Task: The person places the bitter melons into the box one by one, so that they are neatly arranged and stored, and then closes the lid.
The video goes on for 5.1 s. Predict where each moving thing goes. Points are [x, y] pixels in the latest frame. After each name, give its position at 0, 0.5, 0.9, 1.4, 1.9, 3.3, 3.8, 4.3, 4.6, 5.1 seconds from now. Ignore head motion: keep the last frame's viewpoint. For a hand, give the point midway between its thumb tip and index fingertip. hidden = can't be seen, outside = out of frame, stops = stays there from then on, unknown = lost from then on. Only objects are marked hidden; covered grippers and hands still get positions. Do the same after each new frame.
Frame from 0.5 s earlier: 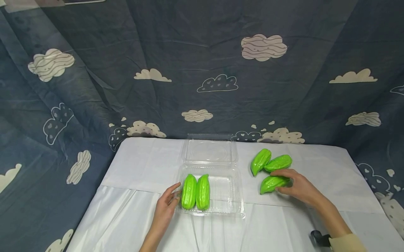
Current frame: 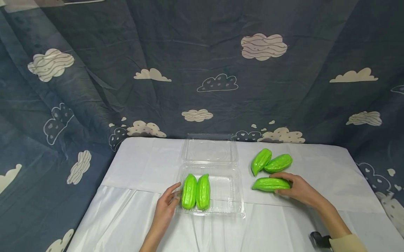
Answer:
green bitter melon: [271, 185] [271, 185] [272, 185] [275, 187] [273, 189] [254, 194] [245, 192] [237, 193] [234, 192] [224, 190]
right hand: [276, 183] [276, 183] [278, 183] [281, 185] [279, 186] [262, 193] [253, 191] [245, 190] [241, 189] [232, 187]

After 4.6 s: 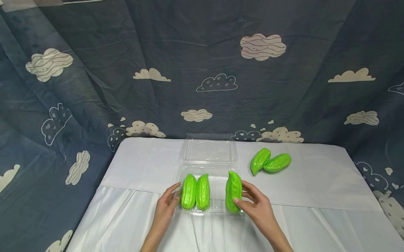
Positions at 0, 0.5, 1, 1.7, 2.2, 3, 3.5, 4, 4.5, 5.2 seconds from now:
green bitter melon: [234, 192] [225, 190] [218, 188] [218, 187] [217, 188] stops
right hand: [241, 189] [232, 187] [226, 185] [226, 183] [224, 183] [224, 185] stops

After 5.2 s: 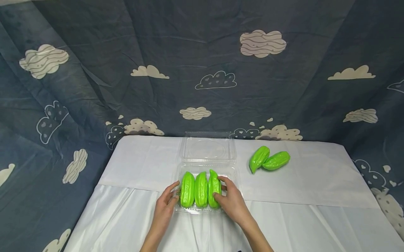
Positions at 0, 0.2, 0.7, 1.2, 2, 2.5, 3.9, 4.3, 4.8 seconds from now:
right hand: [221, 185] [222, 182] [223, 184] [222, 185] [222, 185] [223, 183] [256, 174] [266, 173] [276, 170]

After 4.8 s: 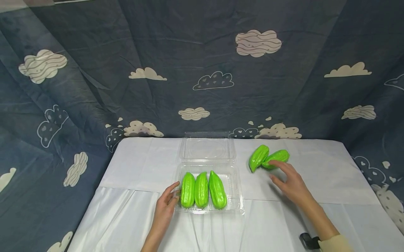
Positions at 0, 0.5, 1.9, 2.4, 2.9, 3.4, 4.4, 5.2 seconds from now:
green bitter melon: [276, 158] [276, 158] [275, 165] [278, 169] [278, 174] [279, 176] [267, 180] [254, 180]
right hand: [275, 169] [282, 163] [280, 165] [282, 169] [281, 173] [282, 175] [272, 176] [262, 177]

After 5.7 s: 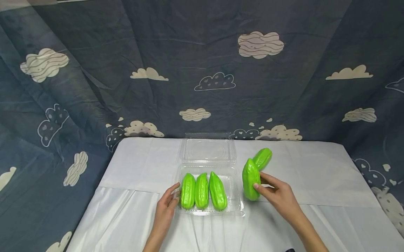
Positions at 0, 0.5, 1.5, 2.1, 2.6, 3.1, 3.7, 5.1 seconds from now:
green bitter melon: [251, 180] [241, 181] [230, 185] [229, 188] stops
right hand: [260, 177] [250, 178] [237, 177] [236, 182] [231, 182] [233, 184] [237, 184] [271, 165]

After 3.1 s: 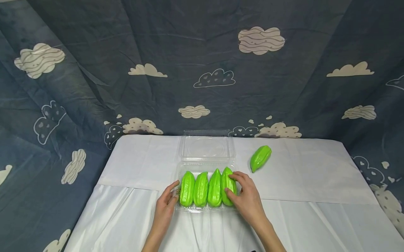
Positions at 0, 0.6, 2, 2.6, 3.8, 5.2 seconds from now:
right hand: [233, 182] [236, 182] [271, 162] [270, 157] [264, 156] [273, 153]

